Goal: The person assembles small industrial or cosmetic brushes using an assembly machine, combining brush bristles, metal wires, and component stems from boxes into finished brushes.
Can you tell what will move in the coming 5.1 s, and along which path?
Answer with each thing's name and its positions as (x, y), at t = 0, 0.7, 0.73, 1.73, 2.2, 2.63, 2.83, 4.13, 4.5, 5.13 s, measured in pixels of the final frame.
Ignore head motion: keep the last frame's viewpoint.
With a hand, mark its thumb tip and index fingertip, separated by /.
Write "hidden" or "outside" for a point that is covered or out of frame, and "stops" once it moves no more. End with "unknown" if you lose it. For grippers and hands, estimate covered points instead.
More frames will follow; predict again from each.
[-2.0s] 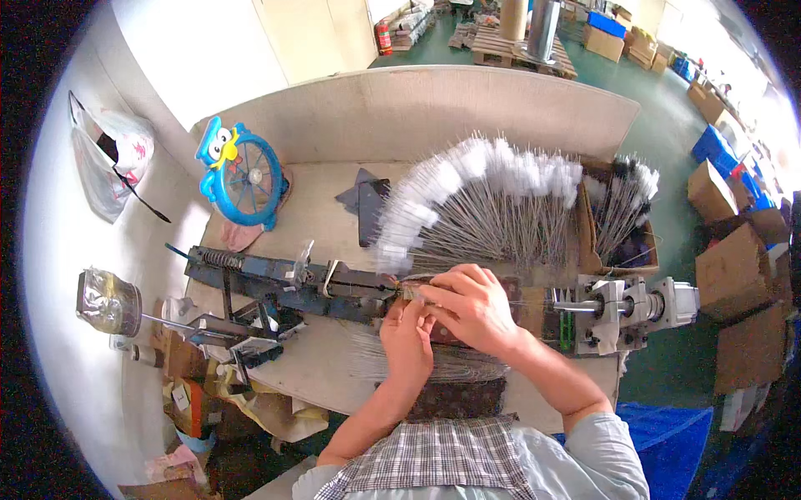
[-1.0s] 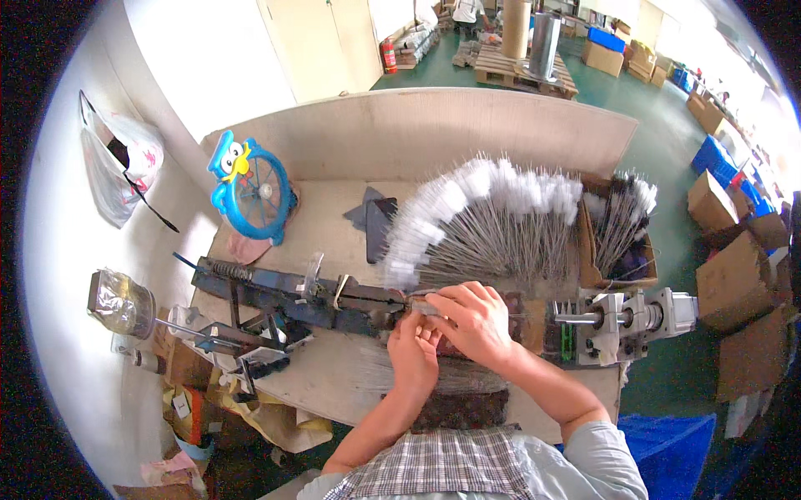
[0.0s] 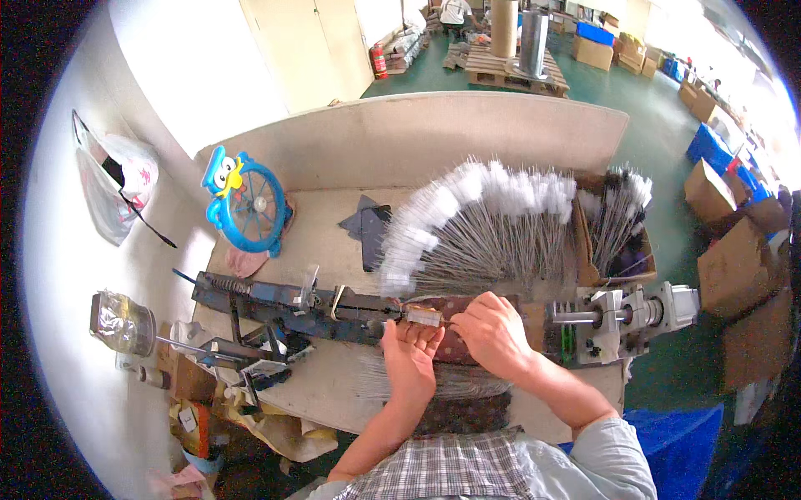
white-wrapped clamp lever handle: hidden (409, 349) (409, 349) (404, 333) (365, 338) (365, 338) (365, 338) (411, 341) (403, 343) (403, 343)
wire brush stem with white bristles: (428, 317) (478, 312) (478, 312) (478, 312) (478, 312) (501, 294) (423, 274) hidden hidden hidden
wire brush stem with white bristles: hidden hidden hidden (477, 365) (562, 207) (497, 250) (495, 313) (473, 313) (465, 314) (465, 314)
left hand: (393, 322)/(417, 313) (291, 384)/(296, 381) (273, 388)/(279, 387) (399, 328)/(421, 339) (454, 370)/(466, 382) (483, 308)/(483, 306) (445, 284)/(445, 274) (426, 344)/(416, 343) (385, 351)/(380, 348) (291, 360)/(303, 362)
right hand: (459, 330)/(458, 323) (478, 385)/(478, 377) (476, 384)/(477, 376) (509, 374)/(499, 363) (587, 309)/(579, 294) (553, 293)/(545, 280) (519, 324)/(519, 317) (457, 314)/(452, 308) (443, 289)/(440, 285) (435, 327)/(437, 315)

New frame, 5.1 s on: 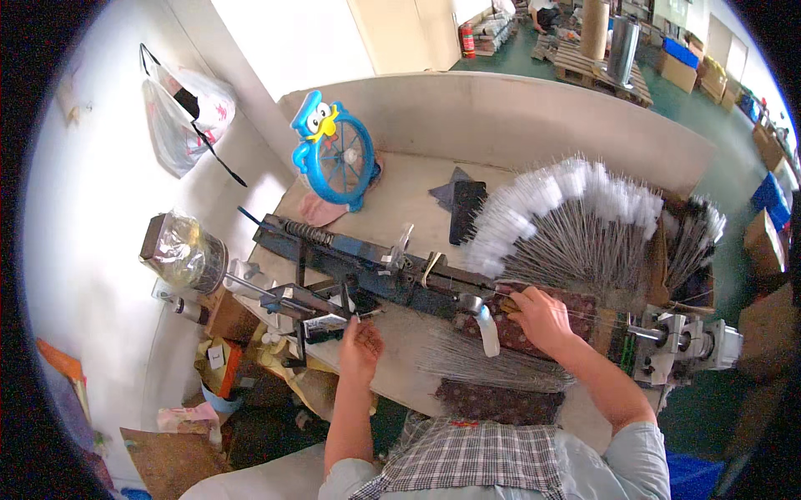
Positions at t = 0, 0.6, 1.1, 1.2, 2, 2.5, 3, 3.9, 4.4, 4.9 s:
small yellow bristle comb tool: (509, 305) (548, 310) (556, 329) (553, 330) (524, 300) hidden hidden hidden hidden (513, 310)
wire brush stem with white bristles: (557, 310) (557, 310) (557, 310) (557, 310) (510, 297) (505, 296) (505, 298) (509, 296) (514, 299) (520, 303)
small tuft of white bristles: (355, 319) (450, 331) (538, 303) (516, 299) hidden hidden hidden hidden hidden hidden
left hand: (354, 319)/(365, 323) (452, 345)/(453, 348) (533, 311)/(538, 314) (518, 308)/(523, 310) (485, 296)/(512, 298) (502, 302)/(503, 301) (496, 302)/(505, 300) (511, 305)/(509, 300) (510, 305)/(511, 299) (482, 303)/(502, 297)
right hand: (511, 316)/(516, 305) (562, 315)/(558, 303) (570, 330)/(567, 318) (565, 333)/(564, 321) (520, 305)/(522, 291) (521, 313)/(519, 295) (519, 314)/(514, 296) (527, 315)/(526, 299) (537, 315)/(538, 296) (551, 322)/(551, 310)

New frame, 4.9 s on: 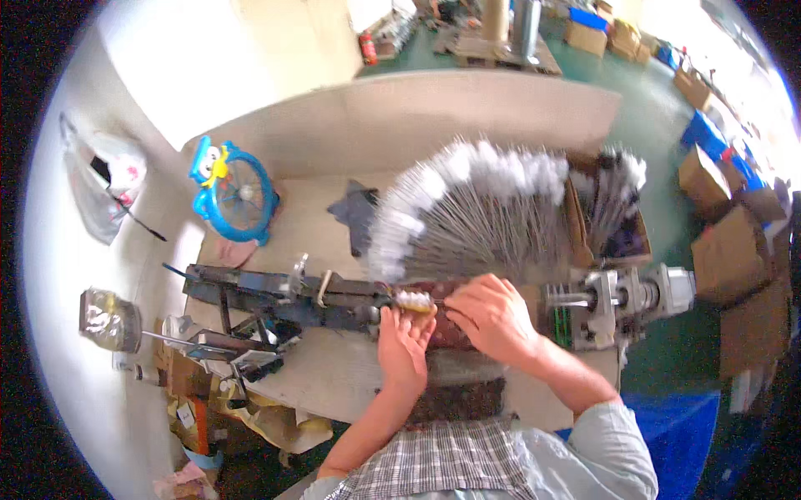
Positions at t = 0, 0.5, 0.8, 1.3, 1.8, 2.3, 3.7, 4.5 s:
white-wrapped clamp lever handle: (409, 337) (409, 337) (409, 337) (409, 337) (409, 337) (409, 337) (403, 332) (392, 332)
wire brush stem with white bristles: (423, 301) (461, 300) (461, 300) (461, 300) (461, 300) (524, 310) hidden hidden
wire brush stem with white bristles: hidden hidden hidden hidden hidden (605, 245) (473, 297) (445, 300)
left hand: (384, 309)/(408, 298) (260, 379)/(271, 379) (221, 386)/(235, 388) (368, 347)/(372, 336) (398, 347)/(428, 359) (523, 311)/(524, 303) (402, 324)/(389, 338) (322, 351)/(317, 349)
right hand: (456, 314)/(453, 302) (476, 379)/(476, 365) (496, 361)/(498, 356) (506, 373)/(510, 364) (533, 365)/(524, 358) (628, 296)/(621, 279) (403, 296)/(406, 295) (426, 325)/(423, 312)

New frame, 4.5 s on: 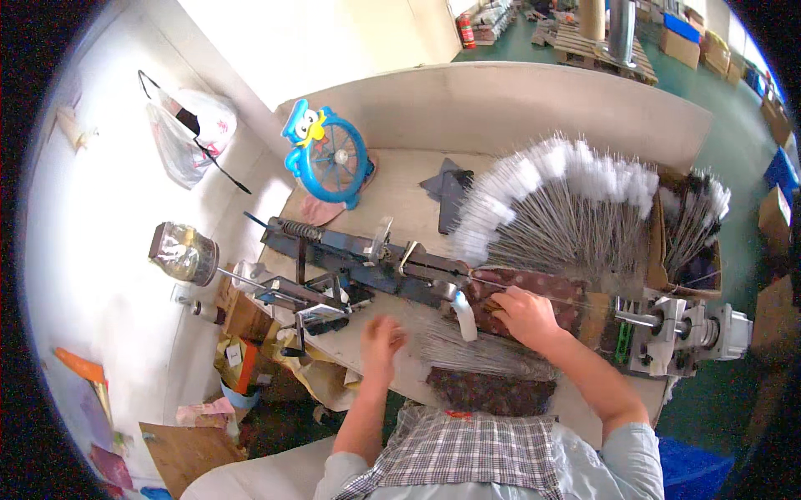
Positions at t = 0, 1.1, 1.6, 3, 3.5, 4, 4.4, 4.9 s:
small yellow bristle comb tool: hidden (508, 323) (534, 296) (495, 291) hidden hidden hidden hidden
wire brush stem with white bristles: (532, 294) (532, 294) (532, 294) (483, 283) stops
small tuft of white bristles: hidden (369, 307) (517, 294) hidden hidden hidden hidden hidden
left hand: (389, 321)/(385, 318) (365, 311)/(371, 314) (512, 302)/(519, 302) (456, 282)/(483, 283) (479, 291)/(479, 290) (482, 291)/(486, 287) (483, 287)/(483, 296) (481, 289)/(485, 286)
right hand: (496, 315)/(497, 301) (517, 328)/(512, 314) (547, 302)/(549, 288) (491, 296)/(497, 276) (495, 301)/(493, 285) (501, 301)/(498, 281) stops

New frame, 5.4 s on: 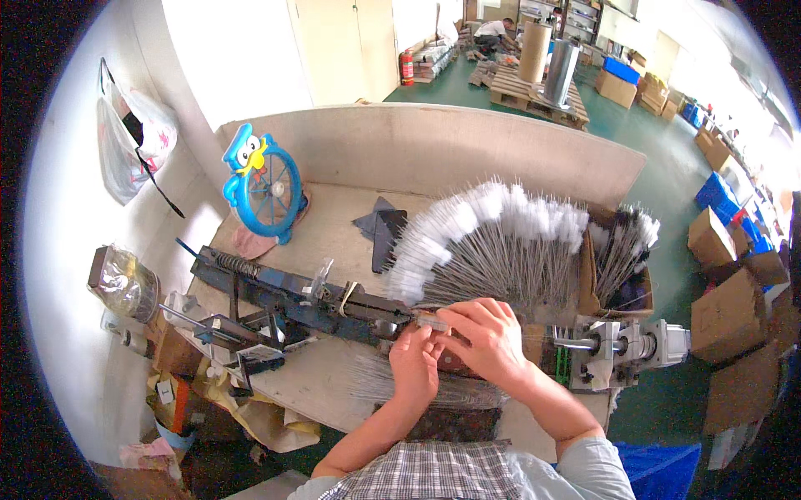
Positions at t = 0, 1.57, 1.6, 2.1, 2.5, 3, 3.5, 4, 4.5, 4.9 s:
white-wrapped clamp lever handle: (410, 351) (410, 351) (410, 351) (418, 359) (387, 359) (387, 359) (387, 359) (387, 359) (387, 359) (368, 357)
wire brush stem with white bristles: (433, 321) (480, 333) (480, 333) (480, 333) (480, 333) (475, 344) (518, 377) hidden hidden hidden
thin metal wire stem: hidden hidden hidden hidden hidden hidden hidden (496, 329) (468, 338) (486, 334)
left hand: (424, 328)/(427, 325) (238, 381)/(249, 378) (244, 382)/(255, 379) (407, 360)/(410, 353) (346, 351)/(378, 359) (538, 337)/(540, 326) (508, 379)/(524, 364) (514, 322)/(522, 324) (494, 337)/(501, 338) (372, 350)/(401, 361)
right hand: (448, 337)/(445, 319) (445, 394)/(455, 388) (440, 396)/(450, 390) (476, 410)/(479, 401) (477, 401)/(479, 392) (509, 394)/(506, 385) (554, 379)/(556, 373) (541, 330)/(544, 326) (520, 351)/(518, 343) (423, 330)/(423, 324)

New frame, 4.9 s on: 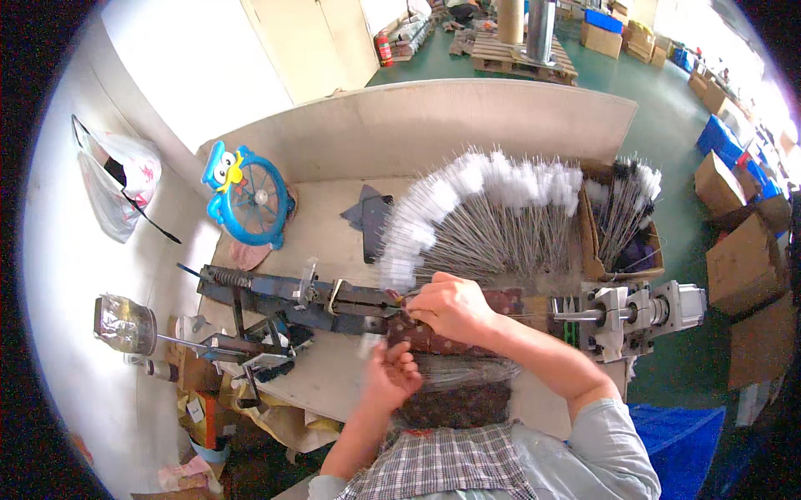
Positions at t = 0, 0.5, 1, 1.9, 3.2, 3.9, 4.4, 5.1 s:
white-wrapped clamp lever handle: (372, 346) (418, 340) (397, 335) (404, 341) hidden hidden hidden hidden
small yellow bristle comb tool: (429, 317) (427, 317) (426, 316) (461, 336) (431, 309) hidden hidden hidden
small tuft of white bristles: hidden hidden hidden (327, 349) (417, 305) stops
left hand: (374, 339)/(403, 347) (419, 335)/(410, 351) (422, 346)/(411, 342) (325, 355)/(330, 358) (413, 310)/(432, 317) (414, 314)/(416, 315) (417, 314)/(418, 313) (405, 313)/(414, 316)
right hand: (416, 315)/(415, 309) (418, 310)/(416, 305) (439, 325)/(434, 316) (475, 339)/(461, 326) (429, 305)/(428, 298) (432, 322)/(420, 304) (433, 323)/(425, 306) (424, 320)/(419, 305)

